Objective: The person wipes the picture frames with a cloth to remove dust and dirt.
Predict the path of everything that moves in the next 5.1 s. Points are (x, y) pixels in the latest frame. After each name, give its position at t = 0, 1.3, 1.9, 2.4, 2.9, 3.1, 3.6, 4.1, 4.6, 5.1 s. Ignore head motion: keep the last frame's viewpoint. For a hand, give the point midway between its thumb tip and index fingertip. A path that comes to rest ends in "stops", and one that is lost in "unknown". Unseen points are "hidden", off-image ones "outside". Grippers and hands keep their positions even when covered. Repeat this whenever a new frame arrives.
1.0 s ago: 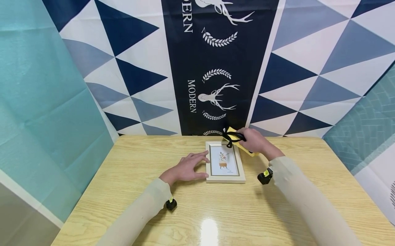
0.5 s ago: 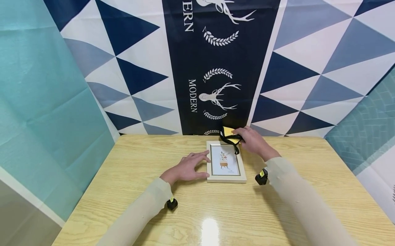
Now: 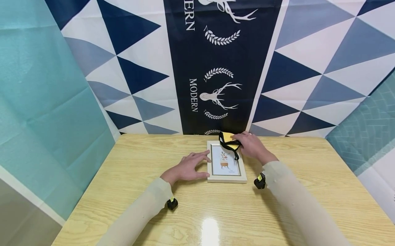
yellow cloth with black trim: (235, 141) (227, 141) (218, 141) (220, 141) (229, 141) (233, 141) (232, 141) (224, 141) (216, 141) (217, 140)
right hand: (242, 141) (230, 142) (221, 143) (224, 142) (235, 142) (239, 142) (237, 142) (227, 142) (219, 142) (221, 142)

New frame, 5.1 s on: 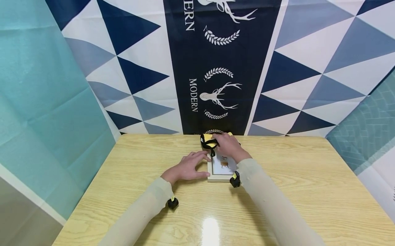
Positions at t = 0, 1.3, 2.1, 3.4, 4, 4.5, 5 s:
yellow cloth with black trim: (217, 140) (230, 136) (229, 137) (218, 138) (229, 137) (231, 138) (222, 138)
right hand: (221, 142) (234, 135) (232, 134) (219, 136) (232, 135) (234, 135) (223, 136)

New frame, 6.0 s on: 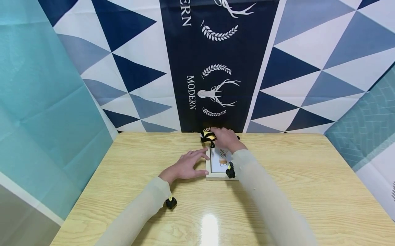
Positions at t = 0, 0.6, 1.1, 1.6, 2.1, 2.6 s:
yellow cloth with black trim: (218, 136) (232, 135) (238, 133) (252, 137) (263, 144) (264, 153)
right hand: (219, 135) (235, 134) (242, 131) (258, 139) (272, 146) (272, 158)

